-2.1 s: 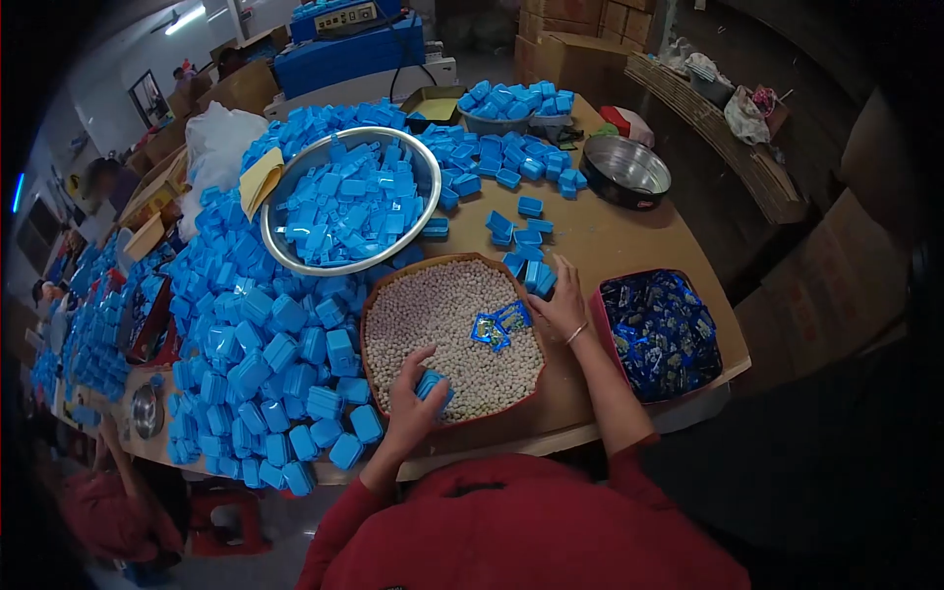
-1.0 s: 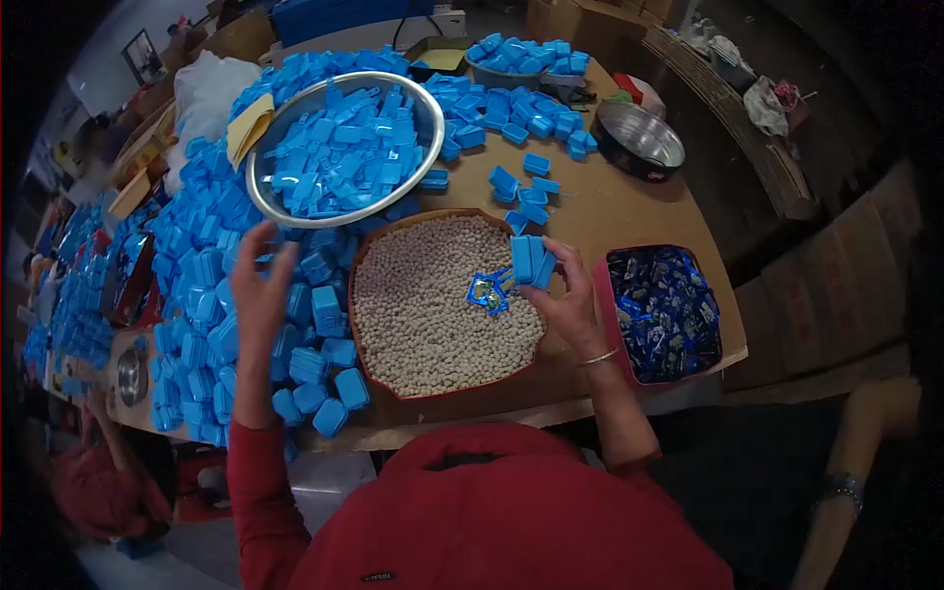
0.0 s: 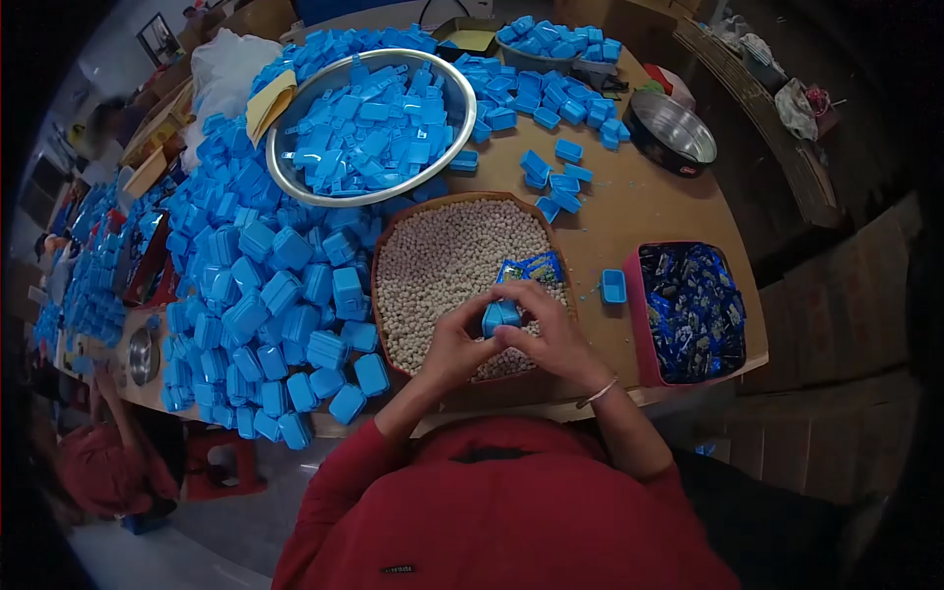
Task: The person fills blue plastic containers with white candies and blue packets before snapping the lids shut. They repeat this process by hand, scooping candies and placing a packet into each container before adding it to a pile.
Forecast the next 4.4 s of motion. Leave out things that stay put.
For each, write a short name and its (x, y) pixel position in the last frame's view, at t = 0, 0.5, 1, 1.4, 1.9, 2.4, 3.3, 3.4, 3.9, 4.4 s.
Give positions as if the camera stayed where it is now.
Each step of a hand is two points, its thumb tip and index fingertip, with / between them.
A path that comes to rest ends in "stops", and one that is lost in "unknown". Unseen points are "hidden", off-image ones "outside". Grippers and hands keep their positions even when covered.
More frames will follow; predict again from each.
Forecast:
blue plastic container: (500, 317) (439, 309) (437, 349) (455, 341) (450, 333) (453, 337) (445, 328) stops
blue plastic container: hidden (597, 257) (590, 230) stops
blue plastic inner tray: hidden hidden hidden hidden hidden hidden (574, 186) (573, 183) (572, 180) (452, 312)
left hand: (509, 338)/(501, 294) (444, 316)/(442, 293) (433, 365)/(435, 333) (462, 354)/(457, 322) (453, 347)/(446, 319) (460, 359)/(455, 327) (456, 351)/(449, 313) stops
right hand: (509, 326)/(507, 286) (589, 261)/(595, 249) (482, 364)/(493, 334) (467, 346)/(461, 325) (501, 348)/(497, 342) (491, 322)/(493, 312) (581, 179)/(582, 177) (576, 187)/(581, 183) (577, 179)/(575, 189) (464, 330)/(435, 291)

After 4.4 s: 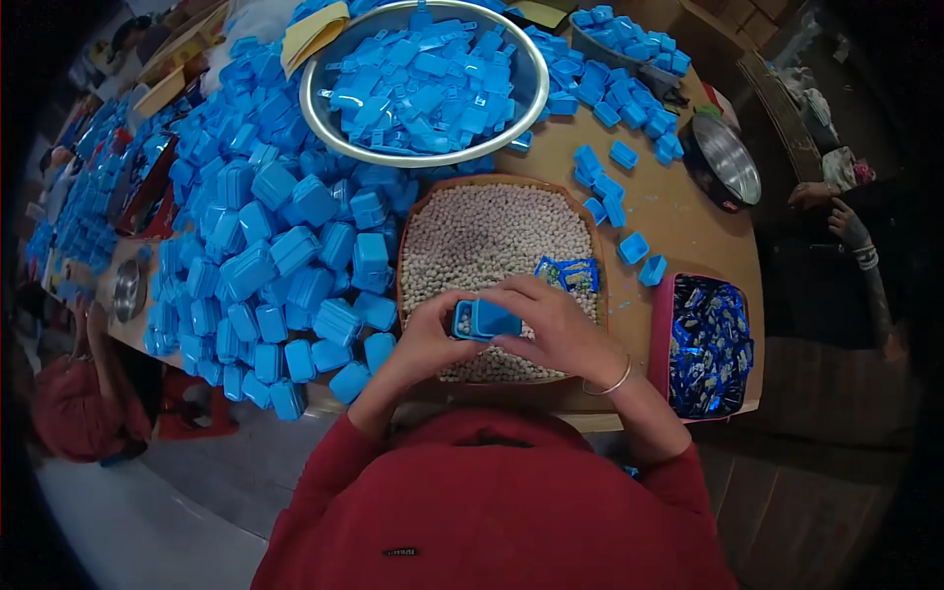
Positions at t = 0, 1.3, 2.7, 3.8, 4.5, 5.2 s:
blue plastic container: (475, 322) (494, 333) (465, 311) (468, 314) (463, 315) (487, 320)
blue plastic inner tray: (497, 317) (496, 320) (465, 310) (468, 312) (464, 313) (487, 318)
blue foil packet: (552, 274) (552, 274) (562, 281) (467, 311) (461, 311) (488, 316)
blue plastic lid with tab: hidden hidden hidden (477, 120) (521, 269) (511, 306)
left hand: (485, 348)/(483, 308) (487, 343)/(504, 315) (478, 311)/(477, 294) (482, 314)/(482, 297) (480, 320)/(475, 299) (493, 345)/(492, 303)
right hand: (505, 337)/(485, 291) (508, 352)/(510, 309) (561, 304)/(563, 301) (482, 124)/(480, 122) (538, 270)/(540, 265) (525, 328)/(527, 298)

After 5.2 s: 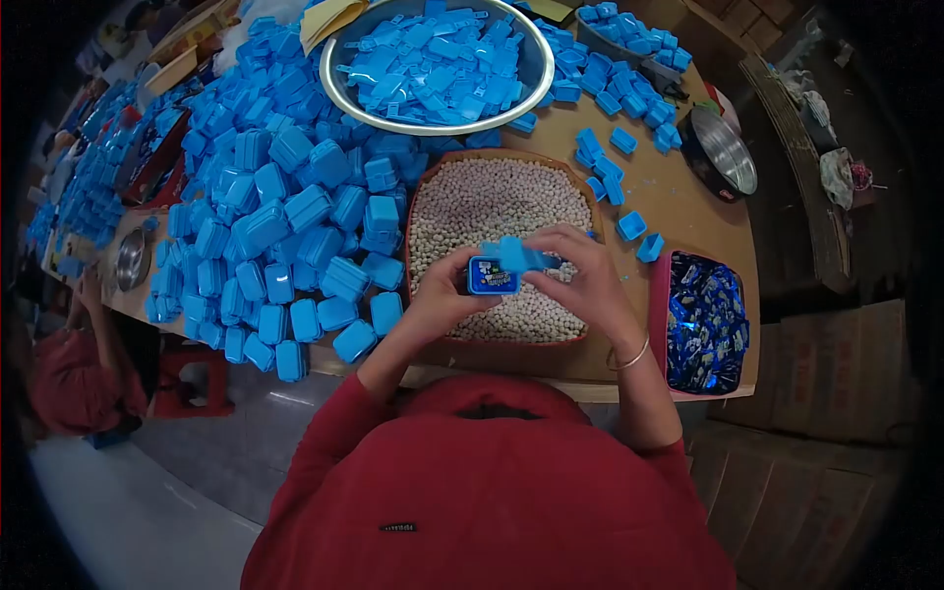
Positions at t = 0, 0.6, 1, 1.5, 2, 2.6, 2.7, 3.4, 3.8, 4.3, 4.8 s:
blue plastic container: (493, 276) (491, 282) (494, 276) (493, 275) (501, 269) (507, 267) (513, 262) (497, 280) (496, 284) (301, 151) (310, 131)
blue plastic container: (631, 226) (631, 226) (631, 226) (631, 226) (631, 226) (631, 226) (631, 226) (631, 226) (631, 226) (631, 223) (607, 215)
blue plastic lid with tab: (518, 257) (487, 277) (492, 276) (493, 277) (501, 272) (503, 277) (505, 281) hidden hidden hidden hidden
left hand: (498, 301)/(498, 260) (500, 304)/(501, 261) (489, 282)/(495, 254) (489, 288)/(502, 257) (508, 298)/(510, 242) (519, 287)/(496, 219) (503, 291)/(484, 229) (504, 293)/(502, 256) (505, 294)/(506, 262) (321, 148)/(289, 128) (304, 145)/(287, 118)
right hand: (530, 279)/(533, 250) (511, 299)/(509, 272) (509, 286)/(513, 258) (507, 276)/(508, 256) (501, 290)/(515, 243) (506, 297)/(534, 254) (518, 295)/(539, 253) (520, 286)/(527, 281) (522, 284)/(530, 284) (620, 233)/(623, 232) (614, 232)/(615, 232)

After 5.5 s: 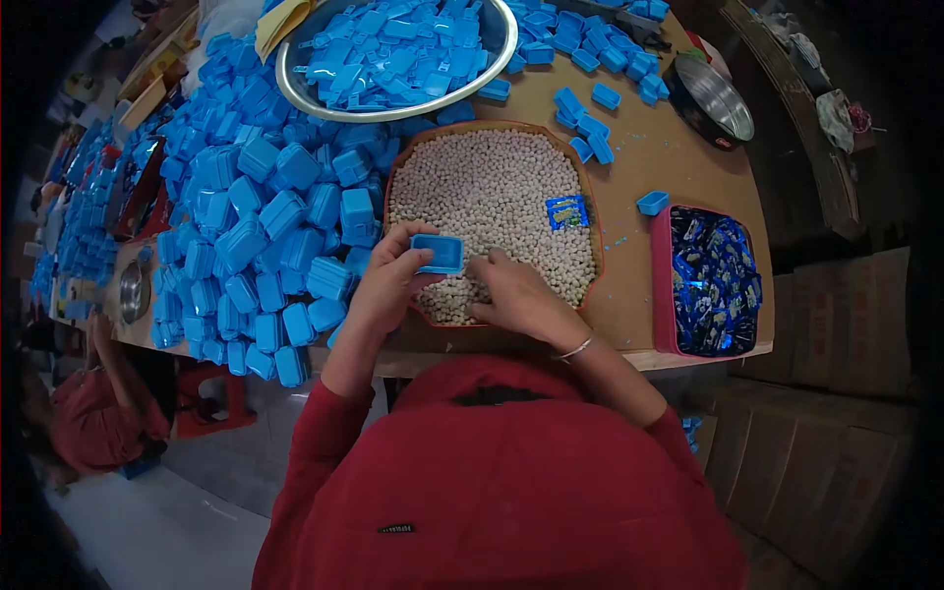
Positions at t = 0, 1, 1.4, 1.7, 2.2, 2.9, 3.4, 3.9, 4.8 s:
blue plastic container: (437, 254) (469, 250) (478, 263) (475, 258) (481, 265) stops
blue plastic container half: hidden hidden hidden hidden hidden (607, 150) (606, 155) (610, 194) (610, 194)
left hand: (428, 252)/(434, 231) (445, 229)/(469, 228) (464, 239)/(486, 242) (457, 235)/(478, 233) (464, 240)/(485, 241) (471, 251)/(484, 248) (481, 263)/(487, 248) stops
right hand: (480, 305)/(480, 278) (512, 308)/(507, 302) (500, 267)/(498, 258) (522, 281)/(516, 273) (498, 260)/(494, 251) (604, 155)/(609, 147) (611, 163)/(606, 163) (571, 133)/(576, 127) (476, 110)/(468, 96)

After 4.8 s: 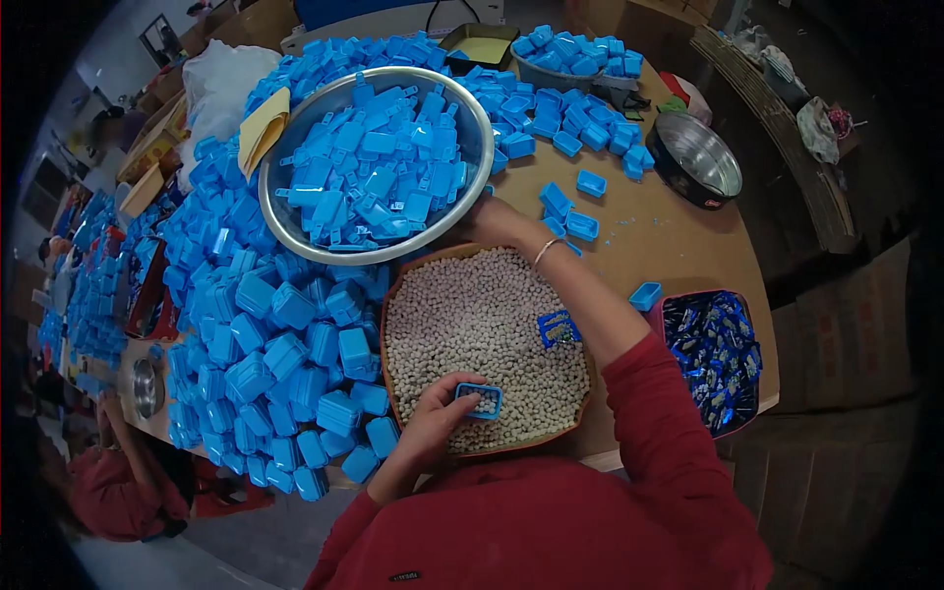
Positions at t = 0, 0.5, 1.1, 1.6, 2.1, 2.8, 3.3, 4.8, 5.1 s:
blue plastic inner tray: hidden hidden hidden hidden hidden (550, 198) (609, 294) (480, 400) (480, 406)
blue plastic container half: hidden hidden hidden hidden hidden hidden (602, 302) (519, 325) (519, 325)
large metal bowl of blue lids: (376, 164) (376, 164) (349, 157) stops
left hand: (476, 396)/(483, 382) (476, 392)/(482, 379) (476, 392)/(484, 378) (477, 394)/(485, 378) (476, 393)/(484, 377) (475, 393)/(482, 376) (482, 406)/(481, 375) (482, 412)/(478, 375) (479, 420)/(475, 380)
right hand: (460, 229)/(451, 213) (405, 255)/(400, 218) (388, 252)/(384, 206) (406, 228)/(406, 209) (356, 264)/(353, 229) (552, 216)/(557, 215) (614, 287)/(607, 297) (492, 415)/(474, 388) (494, 419)/(478, 401)

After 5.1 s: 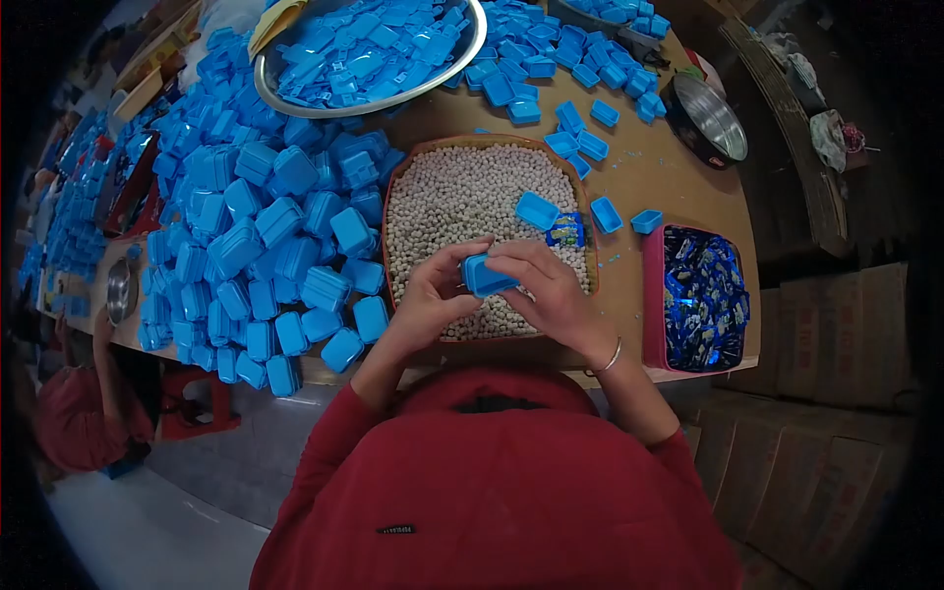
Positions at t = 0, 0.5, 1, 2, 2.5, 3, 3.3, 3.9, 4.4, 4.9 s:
blue plastic container: (482, 276) (493, 285) (476, 270) (477, 262) (459, 264) (464, 274) (464, 274) (455, 265) (470, 262) (469, 264)
blue plastic inner tray: (491, 273) (495, 270) (476, 267) (477, 260) (458, 262) (464, 272) (464, 272) (455, 263) hidden hidden
blue foil packet: (565, 232) (565, 232) (556, 233) (475, 259) (459, 262) (463, 273) (465, 274) (457, 266) hidden hidden
blue plastic lid with tab: hidden hidden hidden hidden hidden hidden (444, 17) (507, 212) (477, 256) (464, 260)
left hand: (486, 293)/(486, 249) (483, 305)/(493, 265) (467, 275)/(474, 250) (475, 266)/(474, 239) (456, 257)/(457, 242) (479, 282)/(467, 258) (477, 280)/(469, 262) (470, 268)/(463, 243) (484, 285)/(476, 239) (484, 286)/(473, 241)
right hand: (502, 292)/(492, 262) (516, 293)/(514, 256) (571, 229)/(565, 219) (501, 261)/(496, 233) (474, 262)/(476, 252) (430, 51)/(424, 50) (450, 32)/(449, 29) (530, 221)/(535, 200) (506, 274)/(496, 246) (490, 282)/(480, 256)

